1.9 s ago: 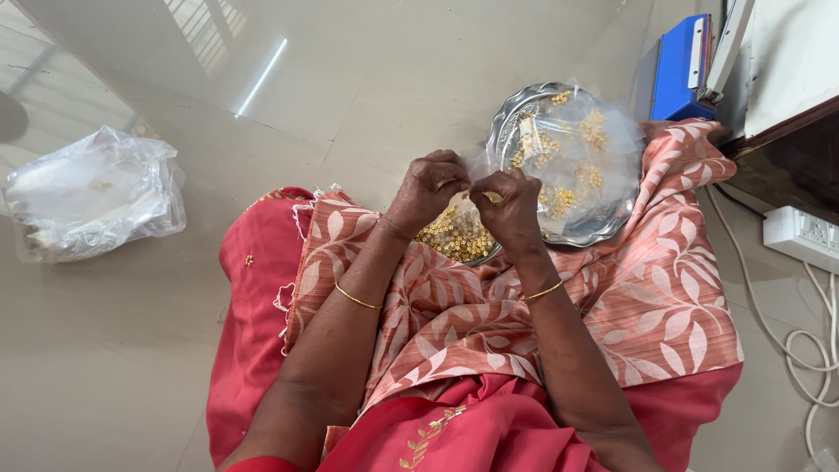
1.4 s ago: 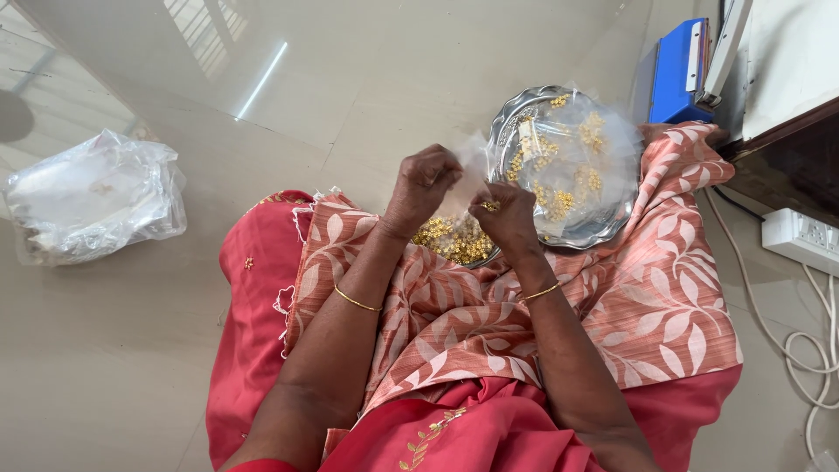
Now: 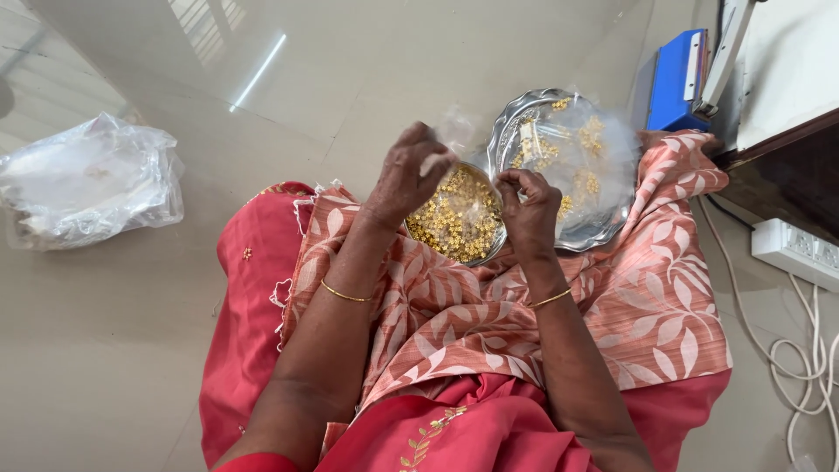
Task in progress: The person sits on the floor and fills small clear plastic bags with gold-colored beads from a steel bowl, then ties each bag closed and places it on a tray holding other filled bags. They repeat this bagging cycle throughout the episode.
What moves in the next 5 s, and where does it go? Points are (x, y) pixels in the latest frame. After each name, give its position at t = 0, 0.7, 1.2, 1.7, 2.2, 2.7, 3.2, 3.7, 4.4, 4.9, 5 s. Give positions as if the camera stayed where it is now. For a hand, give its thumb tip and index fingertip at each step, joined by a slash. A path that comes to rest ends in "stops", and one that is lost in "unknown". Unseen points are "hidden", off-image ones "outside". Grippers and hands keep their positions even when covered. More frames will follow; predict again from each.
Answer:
stack of small clear plastic bags: (452, 136) (445, 138) (417, 121) (424, 132) (450, 145) (469, 182) (476, 178) (478, 173) (468, 188) (478, 174) (475, 175)
thin bunch of clear plastic bags: (472, 205) (459, 213) (452, 204) (464, 200) (473, 203) (475, 212) (472, 215) stops
left hand: (451, 156)/(448, 157) (435, 135)/(438, 146) (394, 128)/(411, 123) (402, 141)/(416, 146) (464, 178)/(444, 167) (460, 178)/(455, 187) (460, 181)/(463, 184) (472, 180)/(469, 179) (466, 166)/(458, 185) (475, 179)/(471, 174) (473, 178)/(466, 174)
right hand: (499, 180)/(500, 173) (471, 197)/(470, 193) (468, 212)/(472, 194) (493, 192)/(490, 187) (505, 184)/(508, 181) (497, 187)/(499, 184) (493, 190)/(495, 180) (488, 188)/(492, 177) (506, 182)/(520, 160) (500, 180)/(500, 172) (497, 176)/(496, 167)

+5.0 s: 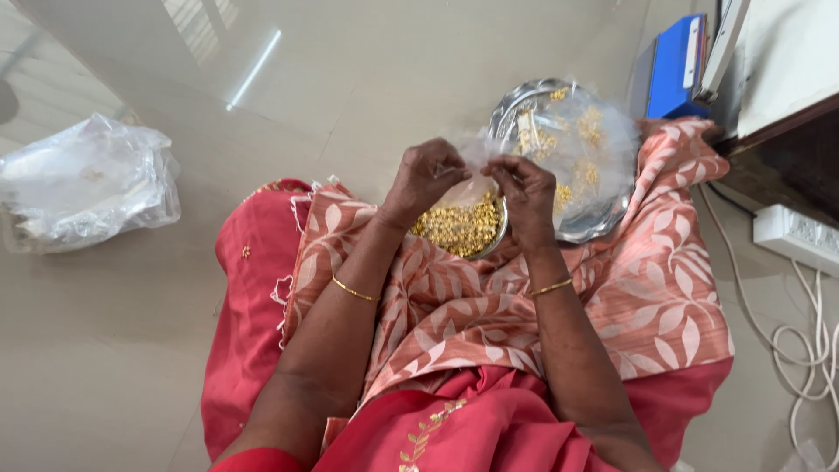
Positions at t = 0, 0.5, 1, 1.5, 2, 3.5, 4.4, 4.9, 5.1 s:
stack of small clear plastic bags: (469, 168) (421, 123) (420, 143) (463, 159) (466, 156) (403, 116) (405, 116) (387, 122) (397, 131)
thin bunch of clear plastic bags: (469, 214) (447, 198) (449, 205) (466, 207) (467, 203) (443, 186) (441, 192) (443, 189) (457, 196)
left hand: (467, 172)/(460, 167) (402, 127)/(424, 125) (394, 142)/(414, 132) (471, 175)/(452, 175) (455, 164)/(451, 164) (390, 130)/(400, 129) (389, 126)/(392, 116) (370, 131)/(379, 130) (387, 135)/(396, 141)
right hand: (491, 169)/(489, 160) (457, 229)/(465, 203) (473, 201)/(471, 202) (502, 174)/(499, 169) (488, 182)/(485, 179) (438, 221)/(443, 206) (434, 201)/(437, 165) (448, 194)/(445, 195) (482, 184)/(476, 185)

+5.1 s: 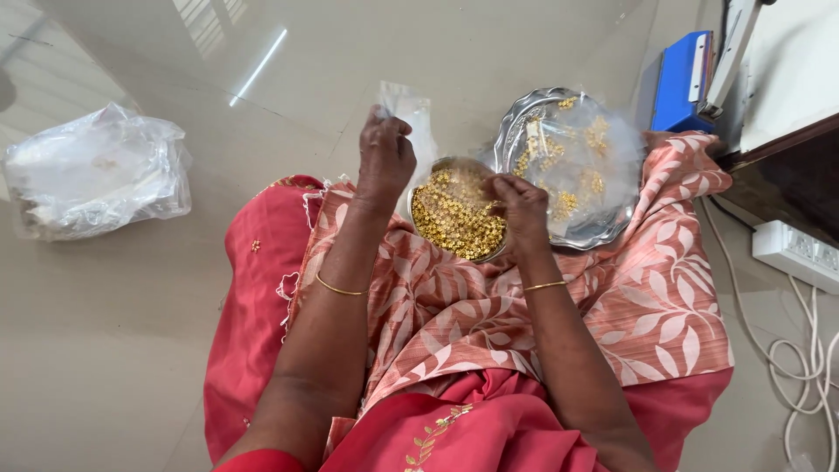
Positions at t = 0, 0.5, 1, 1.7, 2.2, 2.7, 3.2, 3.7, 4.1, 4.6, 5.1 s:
stack of small clear plastic bags: (409, 125) (431, 127) (402, 121) (439, 146) (401, 128) (410, 141) (424, 147) (434, 145) (453, 146) (478, 174) (468, 174)
thin bunch of clear plastic bags: (467, 191) (452, 194) (456, 184) (487, 189) (462, 184) (456, 187) (477, 195) (483, 182) hidden hidden hidden
left hand: (399, 128)/(408, 135) (421, 131)/(428, 140) (377, 130)/(389, 112) (468, 158)/(438, 165) (388, 137)/(391, 133) (394, 145)/(412, 141) (418, 156)/(416, 167) (429, 150)/(427, 164) (462, 163)/(444, 169) (459, 166)/(464, 132) (447, 157)/(452, 106)
right hand: (492, 180)/(486, 181) (438, 190)/(439, 169) (459, 205)/(462, 197) (515, 167)/(509, 169) (476, 199)/(474, 192) (473, 190)/(468, 190) (503, 187)/(503, 186) (515, 175)/(512, 183) (451, 186)/(455, 180) (500, 186)/(512, 166) (491, 190)/(492, 178)

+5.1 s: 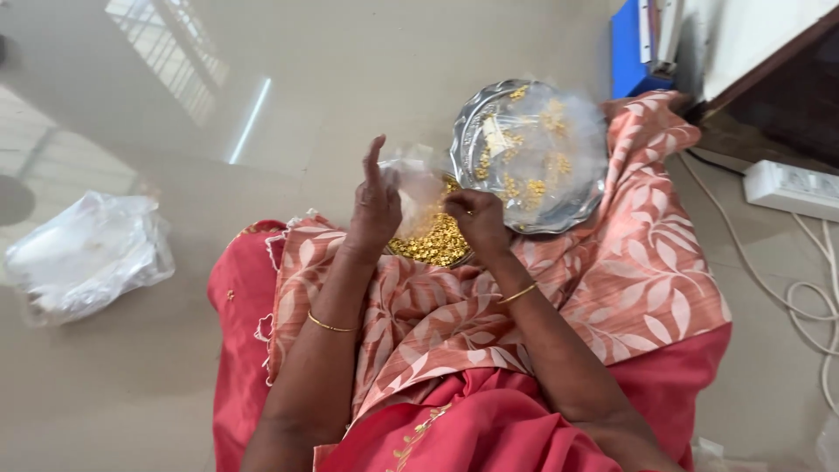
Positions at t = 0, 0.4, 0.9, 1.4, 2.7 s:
stack of small clear plastic bags: (414, 194) (414, 192) (414, 194) (437, 214) (550, 222)
left hand: (389, 183)/(377, 136) (388, 182)/(368, 133) (387, 188)/(372, 134) (413, 202)/(398, 145) (517, 185)/(517, 192)
right hand: (444, 204)/(443, 192) (440, 204)/(439, 203) (440, 218)/(439, 220) (454, 209)/(455, 202) (581, 213)/(590, 213)

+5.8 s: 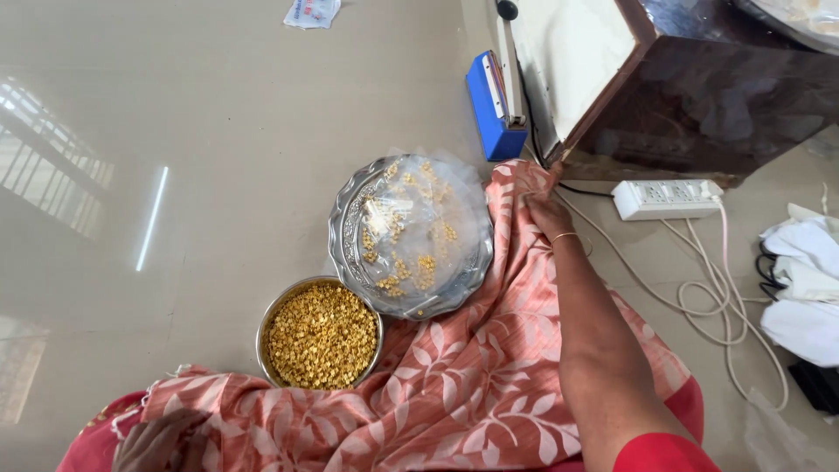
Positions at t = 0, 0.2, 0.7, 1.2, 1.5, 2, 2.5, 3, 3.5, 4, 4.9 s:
pink leaf-patterned cloth: (478, 367) (475, 360) (489, 372) (483, 358) (500, 348) (519, 339) (526, 339) (492, 373) (447, 405) (420, 418) (420, 418)
right hand: (527, 189)/(536, 198) (527, 198)/(536, 207) (569, 195)/(602, 174) (605, 276)/(618, 295) (647, 308)/(658, 334) (656, 335)/(657, 323) (657, 343)/(661, 337) (705, 350)/(715, 345) (418, 312)/(402, 296) (390, 315)/(397, 295) (400, 316)/(395, 291)

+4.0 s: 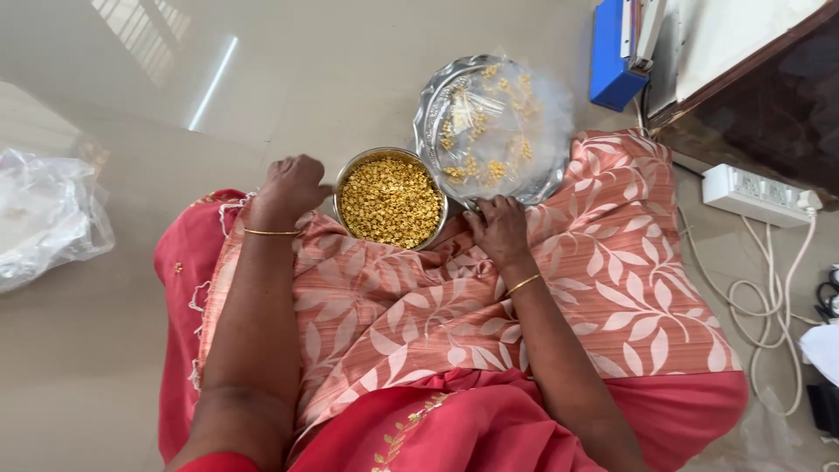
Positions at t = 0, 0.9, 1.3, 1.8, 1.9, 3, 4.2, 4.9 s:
small clear plastic pouches: hidden (475, 112) (475, 112) (475, 112) (475, 112) (485, 106) (376, 189) (392, 182)
left hand: (339, 186)/(320, 182) (352, 216)/(338, 197) (355, 218)/(344, 201) (359, 217)/(347, 201) (359, 218)/(347, 202) (361, 215)/(344, 205) (372, 139)/(363, 135) (374, 156)/(381, 140)
right hand: (466, 216)/(477, 201) (477, 218)/(481, 194) (489, 212)/(478, 201) (469, 168)/(481, 147) (481, 159)/(504, 137) (472, 123)/(483, 112) (389, 191)/(389, 185) (396, 173)/(416, 171)

